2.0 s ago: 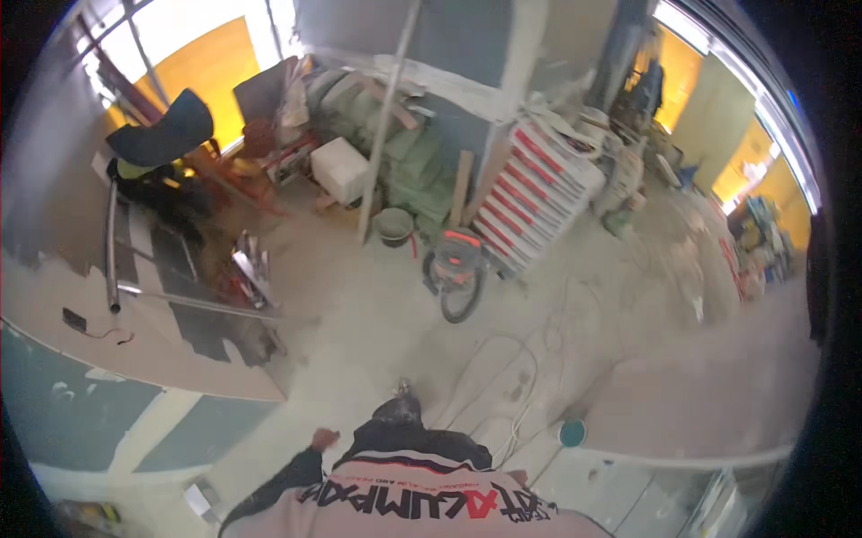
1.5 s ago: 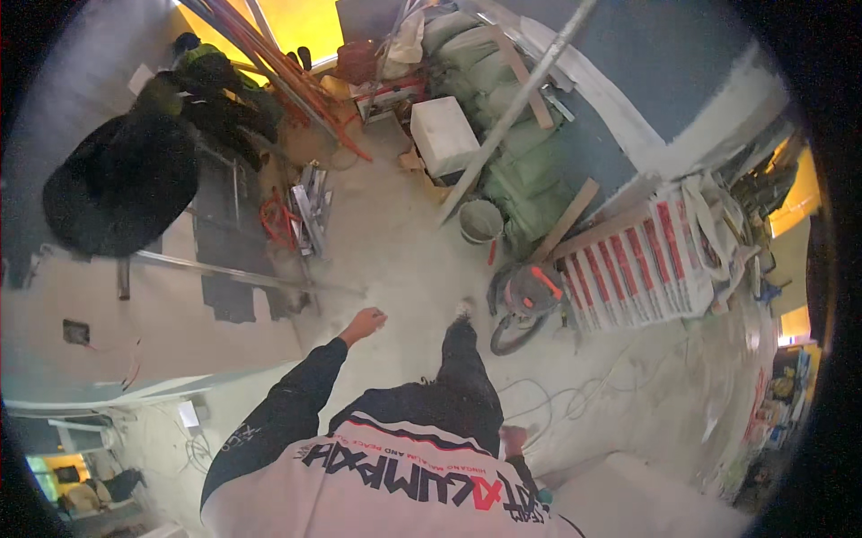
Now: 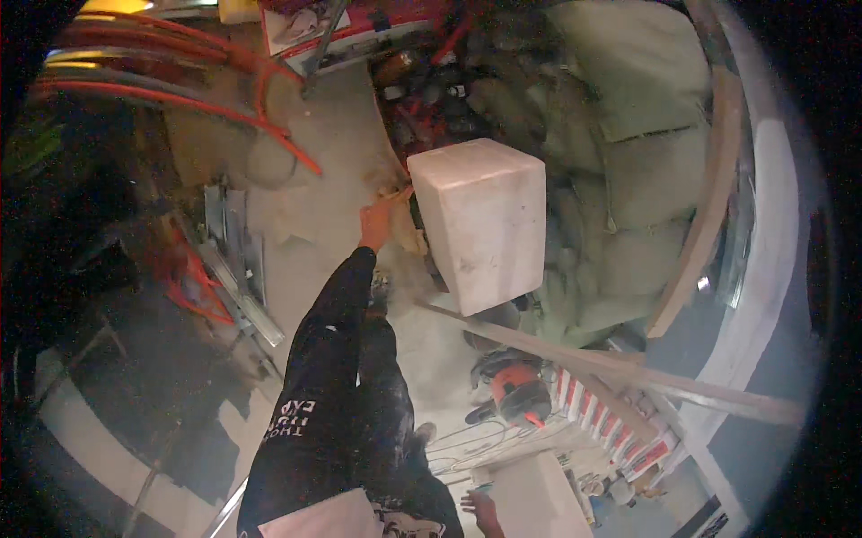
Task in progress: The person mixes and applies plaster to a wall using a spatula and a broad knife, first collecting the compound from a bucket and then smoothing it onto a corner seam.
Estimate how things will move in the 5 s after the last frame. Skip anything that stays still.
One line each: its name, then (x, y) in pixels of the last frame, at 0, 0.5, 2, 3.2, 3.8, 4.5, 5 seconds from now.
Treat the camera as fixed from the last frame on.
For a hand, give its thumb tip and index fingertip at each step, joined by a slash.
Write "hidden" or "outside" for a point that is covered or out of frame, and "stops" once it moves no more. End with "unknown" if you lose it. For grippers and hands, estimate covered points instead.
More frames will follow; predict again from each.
small brown cardboard scrap: hidden (379, 243) (357, 276) (411, 419) outside (470, 533) outside
torn brown corrugated cardboard piece: (403, 222) (386, 244) (369, 258) (415, 429) outside outside outside
left hand: (384, 214)/(385, 203) (386, 246)/(375, 235) (343, 280)/(343, 278) (407, 419)/(419, 407) outside/(473, 535) (478, 537)/(474, 533) outside
right hand: (474, 492)/(467, 490) (432, 407)/(437, 397) (386, 258)/(392, 237) (425, 419)/(425, 403) outside/(466, 537) outside outside

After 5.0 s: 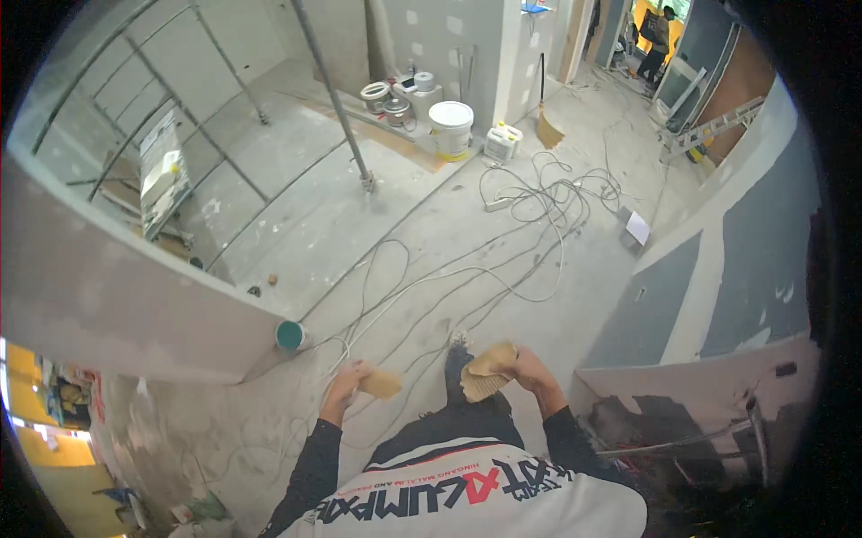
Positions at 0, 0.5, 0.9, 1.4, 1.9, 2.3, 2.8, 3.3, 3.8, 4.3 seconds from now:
small brown cardboard scrap: (380, 385) (388, 256) (390, 181) (389, 133) (418, 111) (425, 123) (443, 114) hidden hidden hidden
torn brown corrugated cardboard piece: (488, 373) (478, 272) (485, 195) (485, 143) (493, 126) (473, 132) (475, 127) hidden hidden hidden
left hand: (367, 362)/(363, 358) (383, 247)/(388, 247) (389, 170)/(393, 174) (402, 134)/(399, 139) (420, 110)/(419, 114) (427, 123)/(425, 121) (445, 115)/(446, 112) (474, 118)/(475, 118) (468, 122)/(471, 120) (466, 118)/(468, 116)
right hand: (493, 367)/(492, 350) (489, 264)/(485, 258) (476, 192)/(476, 190) (480, 142)/(487, 142) (484, 122)/(490, 126) (470, 128)/(475, 133) (470, 128)/(478, 126) (478, 125)/(479, 125) (467, 124)/(470, 123) (467, 125)/(470, 123)

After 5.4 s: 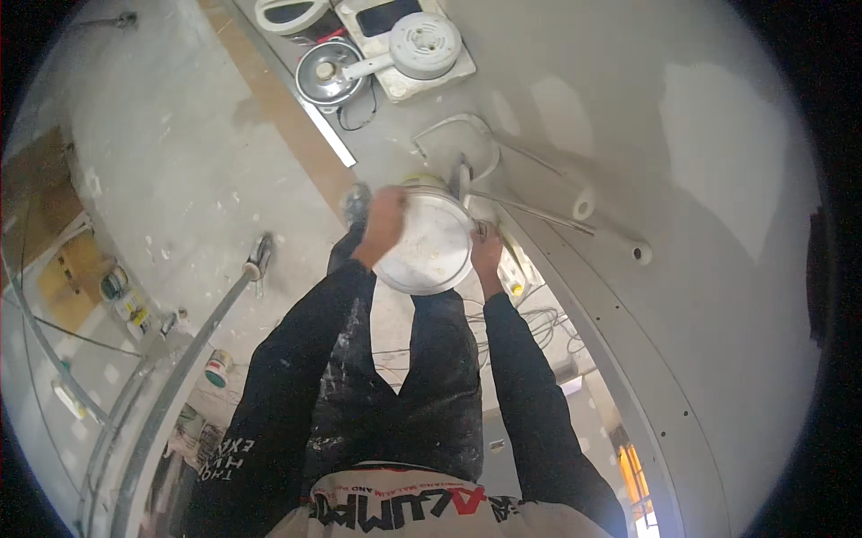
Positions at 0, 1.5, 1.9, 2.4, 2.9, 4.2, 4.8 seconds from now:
small brown cardboard scrap: (400, 200) hidden (436, 193) hidden hidden (481, 220) (478, 221)
torn brown corrugated cardboard piece: (480, 231) (476, 355) (507, 241) (492, 237) (483, 228) (498, 248) (482, 224)
left hand: (407, 202)/(407, 192) (345, 318)/(332, 306) (433, 204)/(438, 190) (479, 219)/(491, 211) (458, 224)/(484, 215) (466, 226)/(486, 206) (473, 219)/(486, 211)
right hand: (476, 227)/(484, 218) (484, 355)/(485, 353) (508, 238)/(511, 233) (480, 237)/(487, 227) (461, 237)/(487, 227) (495, 247)/(498, 239) (461, 231)/(485, 225)

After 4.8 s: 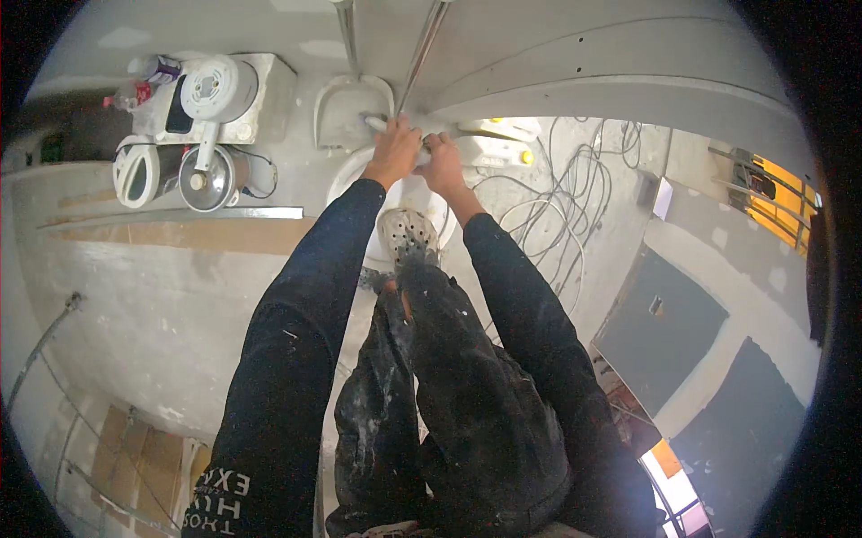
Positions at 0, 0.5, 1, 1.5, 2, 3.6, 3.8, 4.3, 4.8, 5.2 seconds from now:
white round bucket lid: (391, 206) (398, 207) (390, 204) (394, 202) (387, 202) (393, 194) (389, 198) (389, 204) (401, 201) (410, 199)
small brown cardboard scrap: (422, 145) (421, 148) (417, 146) (412, 144) (407, 142) hidden (404, 151) (403, 168) (412, 146) (308, 190)
torn brown corrugated cardboard piece: (427, 143) (435, 149) (423, 151) (460, 146) (424, 143) (442, 126) (418, 141) hidden hidden hidden
left hand: (416, 148)/(417, 130) (421, 159)/(420, 140) (407, 148)/(406, 145) (406, 149)/(411, 129) (400, 151)/(405, 133) (392, 149)/(393, 137) (397, 151)/(400, 138) (390, 164)/(398, 151) (399, 141)/(405, 132) (304, 193)/(299, 179)
right hand: (419, 168)/(429, 141) (422, 169)/(430, 147) (414, 156)/(420, 141) (457, 142)/(456, 133) (417, 168)/(424, 143) (425, 134)/(425, 130) (412, 159)/(412, 142) (407, 173)/(412, 157) (406, 150)/(411, 130) (417, 158)/(420, 130)

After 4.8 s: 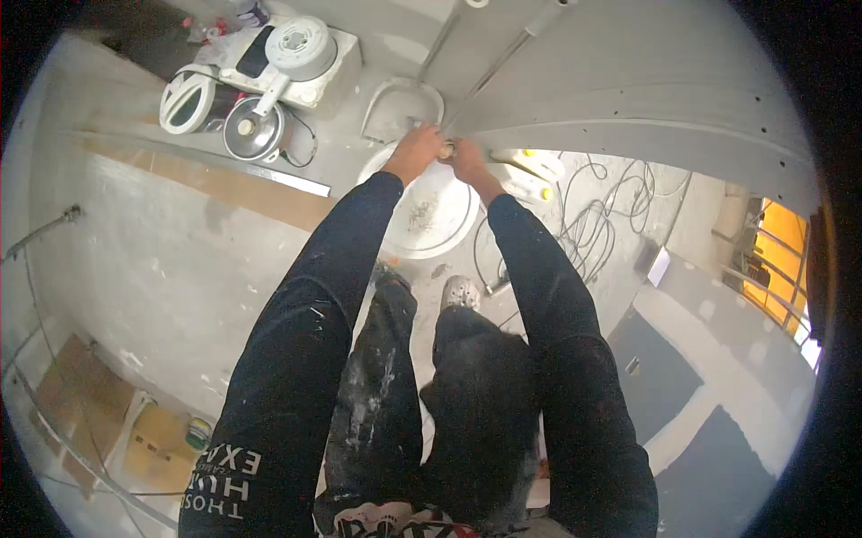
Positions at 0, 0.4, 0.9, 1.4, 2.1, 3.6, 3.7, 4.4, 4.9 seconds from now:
white round bucket lid: (419, 200) (425, 201) (419, 204) (422, 208) (430, 208) (423, 216) (419, 226) (354, 367) (330, 408)
small brown cardboard scrap: (444, 151) (344, 161) (352, 391) (488, 277) (491, 228) hidden hidden (426, 389) (454, 461)
left hand: (435, 143)/(441, 136) (339, 162)/(338, 149) (343, 388)/(344, 377) (473, 268)/(471, 263) (473, 225)/(475, 216) (479, 233)/(468, 228) (475, 241)/(461, 237) (437, 389)/(424, 382) (431, 468)/(436, 460)
right hand: (437, 154)/(445, 138) (444, 163)/(452, 141) (451, 175)/(458, 161) (455, 177)/(464, 167) (471, 196)/(482, 180) (458, 217)/(467, 198) (452, 233)/(459, 218) (371, 364)/(369, 353) (360, 397)/(351, 395)

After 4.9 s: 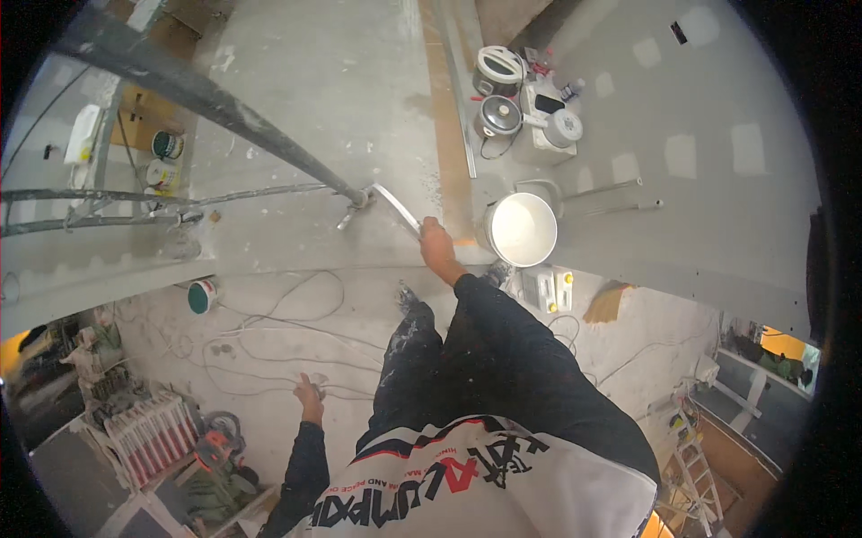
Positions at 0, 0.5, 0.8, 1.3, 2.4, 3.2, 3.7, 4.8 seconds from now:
white round bucket lid: (397, 215) (396, 224) (386, 226) (391, 230) (327, 258) (545, 306) (559, 295) (556, 295)
small brown cardboard scrap: (318, 389) (321, 392) (325, 395) (329, 398) (339, 417) (299, 334) (328, 316) (546, 312)
torn brown corrugated cardboard piece: hidden hidden hidden hidden hidden hidden (540, 313) (536, 279)
left hand: (300, 370)/(305, 374) (319, 374)/(320, 380) (322, 378)/(322, 382) (328, 378)/(328, 383) (336, 397)/(333, 402) (302, 329)/(287, 323) (321, 319)/(310, 310) (471, 288)/(462, 280)
right hand: (420, 233)/(423, 224) (421, 238)/(427, 233) (418, 241)/(422, 231) (420, 241)/(424, 229) (360, 247)/(365, 239) (522, 337)/(522, 335) (531, 322)/(529, 317) (460, 409)/(455, 406)

